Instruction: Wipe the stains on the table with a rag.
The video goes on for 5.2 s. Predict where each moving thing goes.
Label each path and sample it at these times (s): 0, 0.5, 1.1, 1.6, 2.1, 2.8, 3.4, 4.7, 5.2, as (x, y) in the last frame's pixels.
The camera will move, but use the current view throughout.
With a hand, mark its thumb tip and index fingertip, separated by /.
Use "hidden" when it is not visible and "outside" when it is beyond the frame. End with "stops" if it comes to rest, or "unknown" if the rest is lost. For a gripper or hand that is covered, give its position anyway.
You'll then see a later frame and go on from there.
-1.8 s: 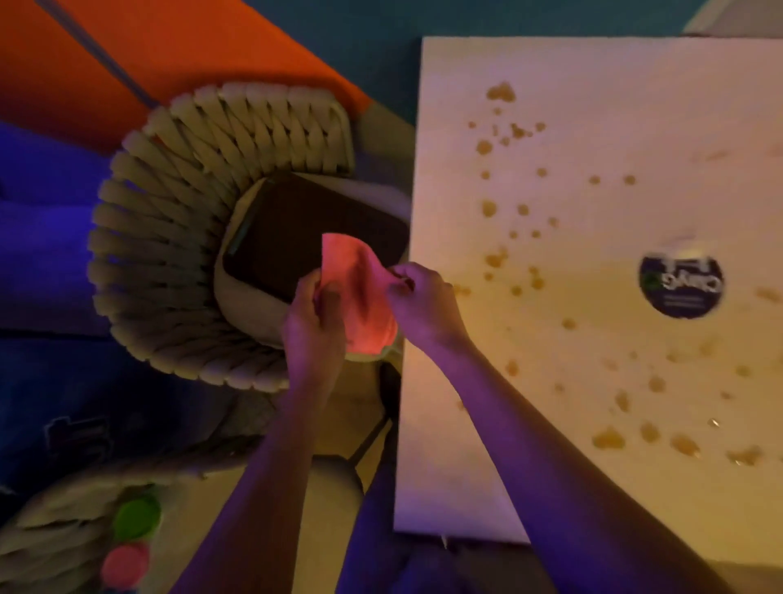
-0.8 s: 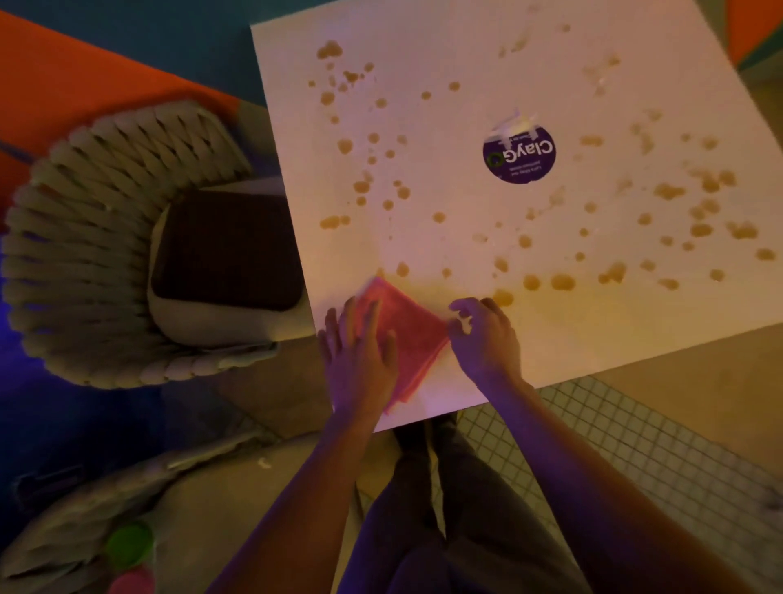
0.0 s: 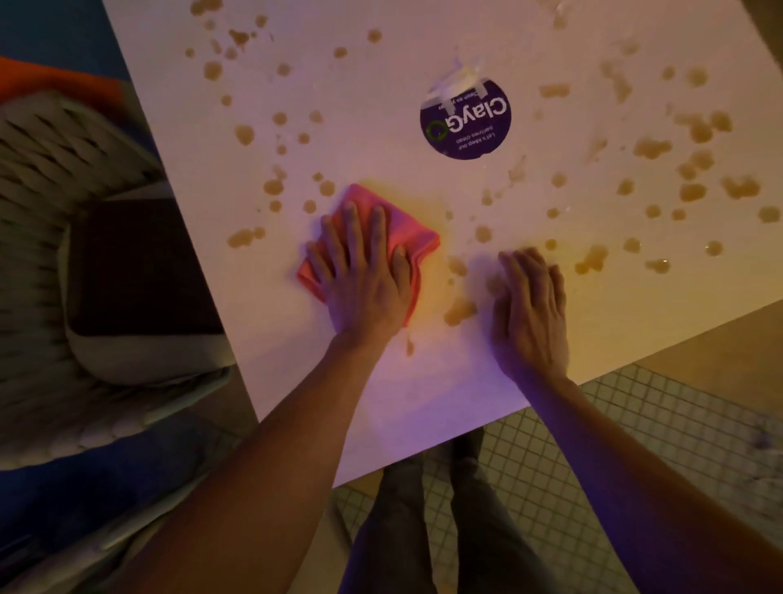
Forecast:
pink folded rag: (369, 255) (424, 347) (425, 298) (300, 361) (336, 427) (385, 377) (234, 257) (299, 213) (225, 165)
left hand: (394, 249)/(373, 216) (455, 353)/(446, 308) (453, 299)/(429, 263) (317, 344)/(286, 316) (360, 427)/(338, 388) (415, 377)/(392, 338) (248, 242)/(218, 217) (323, 211)/(313, 177) (248, 140)/(212, 124)
right hand: (506, 296)/(509, 255) (524, 284)/(524, 252) (521, 305)/(517, 256) (517, 306)/(503, 262) (513, 306)/(504, 262) (517, 305)/(508, 258) (413, 157)/(405, 124) (405, 141)/(401, 108) (379, 53)/(370, 12)

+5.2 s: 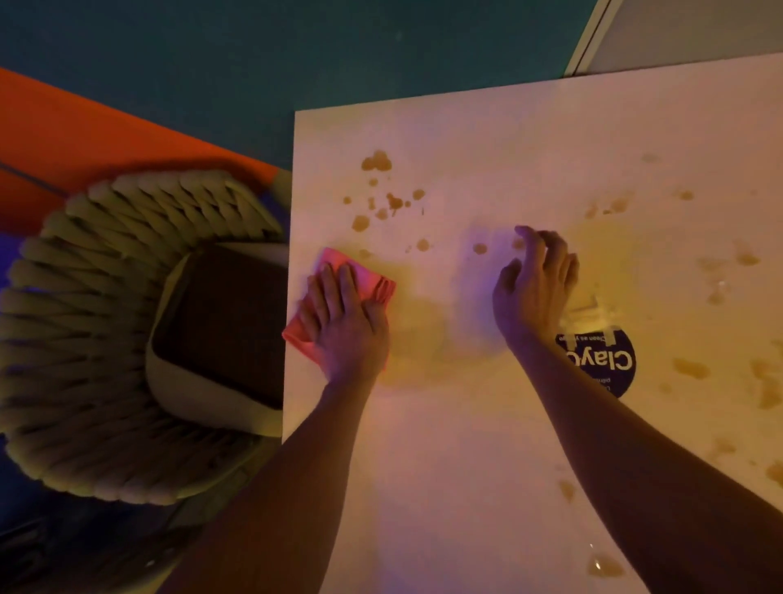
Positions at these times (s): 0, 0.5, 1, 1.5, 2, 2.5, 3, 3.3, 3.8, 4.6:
pink folded rag: (339, 311) (358, 171) (392, 251) (461, 238) (383, 199) (454, 218) (451, 219) (455, 211) (500, 196) (525, 252)
left hand: (368, 303)/(342, 271) (385, 155)/(356, 135) (415, 263)/(421, 231) (491, 254)/(489, 215) (413, 194)/(399, 166) (401, 207)/(392, 185) (390, 244)/(378, 208) (392, 234)/(380, 206) stops
right hand: (518, 269)/(523, 232) (517, 262)/(521, 224) (522, 263)/(527, 225) (522, 248)/(530, 224) (520, 242)/(526, 224) (516, 245)/(526, 223) (471, 219)/(478, 195) (427, 213)/(428, 189) (471, 199)/(477, 174) (495, 255)/(504, 223)

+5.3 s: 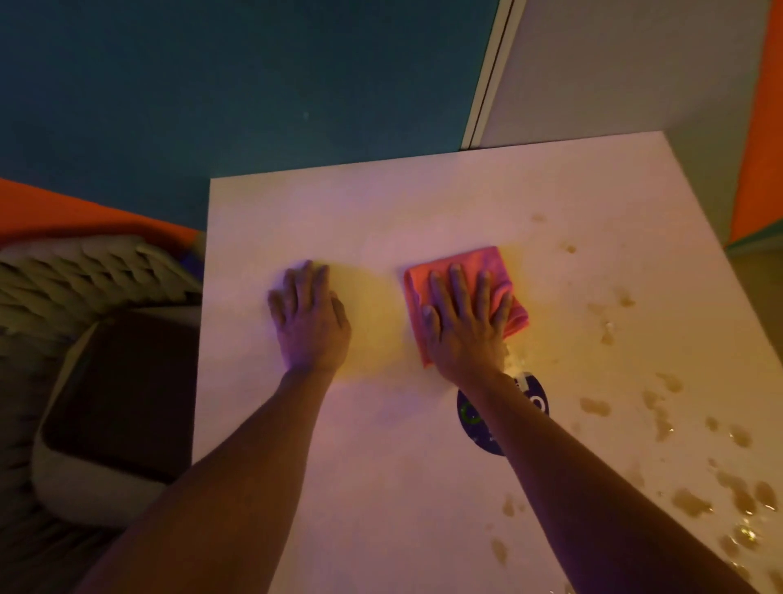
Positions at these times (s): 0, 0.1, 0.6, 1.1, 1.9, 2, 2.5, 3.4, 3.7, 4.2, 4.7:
pink folded rag: (464, 303) (466, 303) (533, 248) (478, 241) (494, 252) (533, 261) (553, 264) (596, 183) (579, 244) (563, 187) (575, 183)
left hand: (332, 301)/(322, 273) (362, 301)/(355, 272) (410, 261)/(391, 238) (412, 260)/(394, 235) (410, 259)/(393, 234) (410, 258)/(393, 235) (416, 256)/(394, 235) (503, 238)/(480, 214) stops
right hand: (433, 309)/(443, 279) (434, 310)/(442, 278) (501, 243)/(515, 219) (460, 244)/(459, 218) (474, 253)/(474, 226) (509, 262)/(513, 235) (530, 267)/(537, 237) (574, 185)/(574, 167) (567, 249)/(561, 223) (543, 192)/(543, 173) (556, 182)/(561, 159)

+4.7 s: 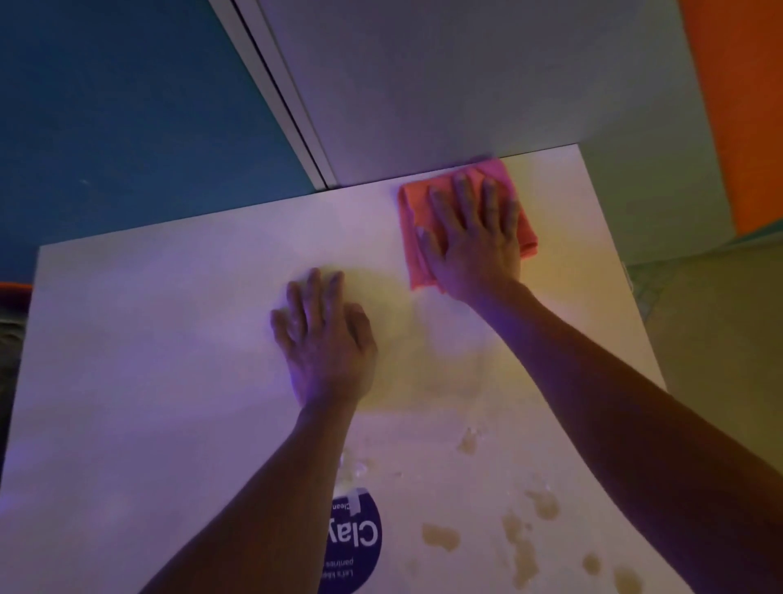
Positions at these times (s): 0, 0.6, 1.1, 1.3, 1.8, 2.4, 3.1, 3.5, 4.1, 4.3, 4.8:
pink folded rag: (466, 223) (442, 291) (457, 382) (458, 379) (405, 356) (410, 365) (467, 470) (571, 433) (545, 424) (489, 446) (527, 589)
left hand: (348, 313)/(330, 280) (349, 313)/(331, 280) (343, 328)/(342, 296) (307, 376)/(311, 346) (297, 447)/(289, 402) (295, 444)/(287, 397) (317, 441)/(288, 399) (340, 476)/(305, 431) (340, 469)/(307, 425) (340, 469)/(308, 427) (332, 481)/(321, 434)
right hand: (427, 232)/(442, 197) (400, 300)/(420, 263) (411, 396)/(427, 344) (410, 394)/(427, 345) (357, 365)/(382, 320) (371, 379)/(385, 334) (425, 477)/(443, 427) (525, 440)/(540, 392) (501, 422)/(522, 380) (445, 452)/(464, 406) (480, 585)/(504, 527)

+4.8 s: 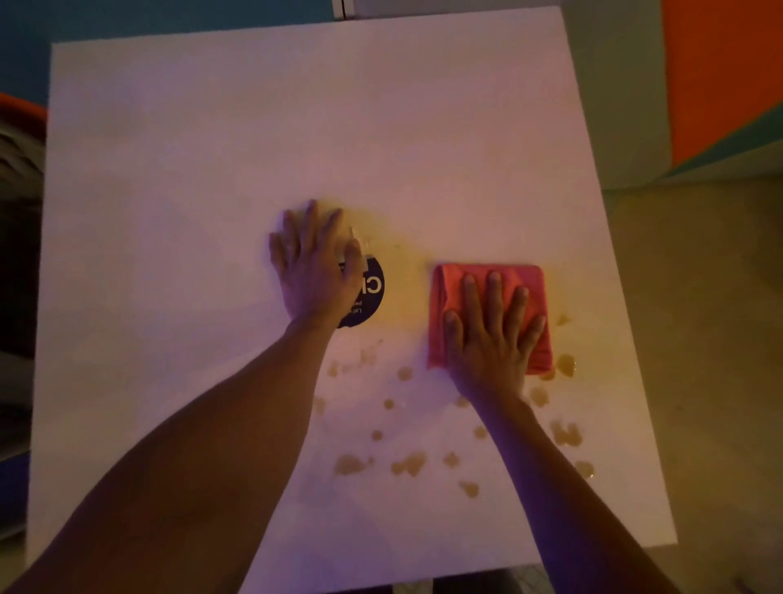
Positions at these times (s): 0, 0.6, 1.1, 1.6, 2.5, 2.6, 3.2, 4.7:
pink folded rag: (489, 318) (429, 347) (371, 365) (352, 355) (345, 499) (367, 499) (374, 507) (568, 355)
left hand: (347, 244)/(336, 217) (228, 361)/(221, 325) (224, 361)/(219, 324) (227, 361)/(220, 325) (236, 442)/(233, 400) (237, 441)/(234, 399) (236, 439)/(231, 398) (438, 361)/(436, 323)
right hand: (456, 318)/(476, 283) (393, 345)/(413, 310) (339, 375)/(353, 336) (314, 359)/(335, 323) (305, 516)/(317, 468) (332, 511)/(342, 467) (336, 522)/(348, 473) (531, 347)/(554, 321)

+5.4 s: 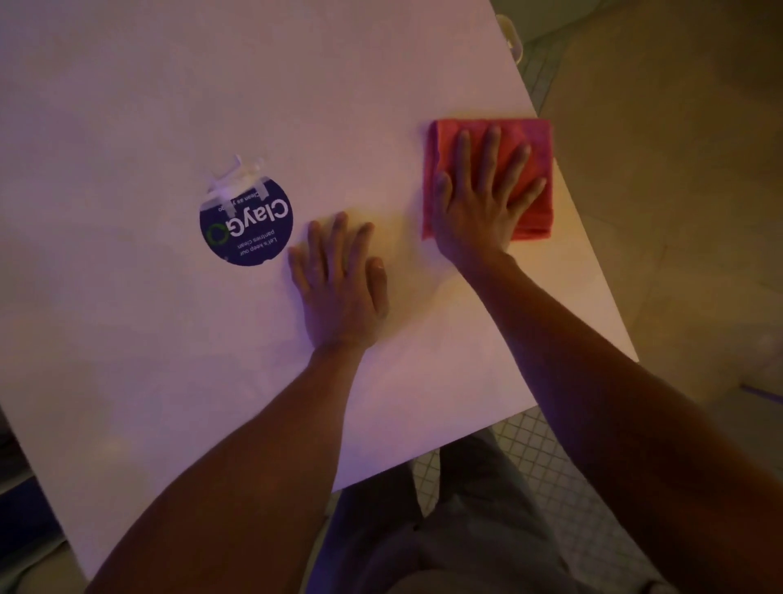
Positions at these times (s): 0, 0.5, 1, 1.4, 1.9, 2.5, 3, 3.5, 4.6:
pink folded rag: (488, 179) (473, 324) (526, 251) (564, 342) (553, 275) (445, 260) (387, 315) (333, 349) (330, 388)
left hand: (368, 262)/(357, 226) (355, 265)/(347, 224) (348, 275)/(337, 243) (347, 278)/(337, 244) (349, 276)/(337, 244) (252, 370)/(236, 336) (246, 370)/(230, 337) (244, 371)/(228, 337) (276, 387)/(266, 359)
right hand: (446, 178)/(469, 147) (436, 341)/(448, 300) (484, 255)/(507, 216) (524, 347)/(549, 309) (512, 278)/(542, 241) (401, 268)/(417, 230) (353, 330)/(357, 288) (305, 374)/(304, 332) (335, 347)/(313, 305)

